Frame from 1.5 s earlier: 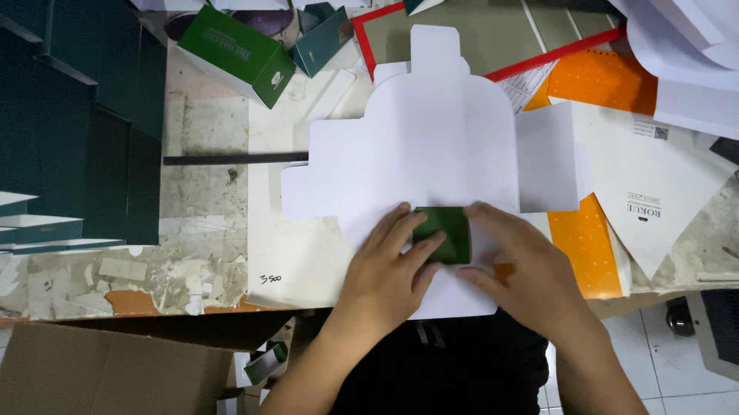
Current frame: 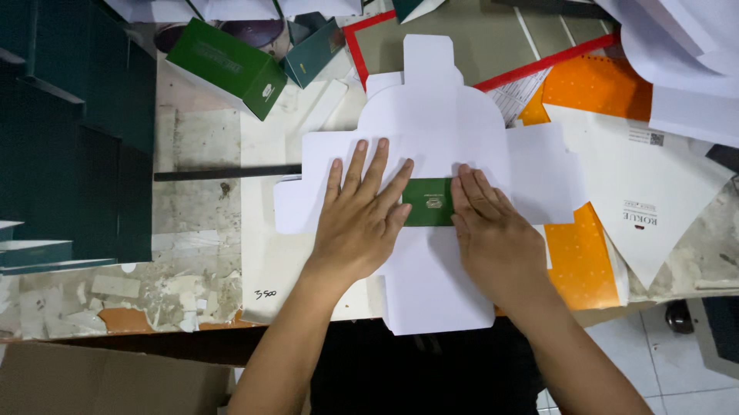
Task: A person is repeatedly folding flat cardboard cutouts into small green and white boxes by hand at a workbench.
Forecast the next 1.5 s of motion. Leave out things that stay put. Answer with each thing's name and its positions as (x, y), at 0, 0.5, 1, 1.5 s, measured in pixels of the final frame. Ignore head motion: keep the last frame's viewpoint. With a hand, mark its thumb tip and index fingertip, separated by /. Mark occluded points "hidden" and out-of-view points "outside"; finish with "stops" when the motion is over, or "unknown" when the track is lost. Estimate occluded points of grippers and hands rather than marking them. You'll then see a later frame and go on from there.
white and green cardboard box cutout: (431, 156) (433, 154) (424, 181) (410, 234)
left hand: (407, 204)/(406, 163) (448, 243)/(419, 183) (362, 236)/(370, 180) (366, 289)/(380, 278)
right hand: (454, 214)/(449, 176) (456, 216)/(451, 178) (452, 220)/(445, 183) (558, 211)/(542, 224)

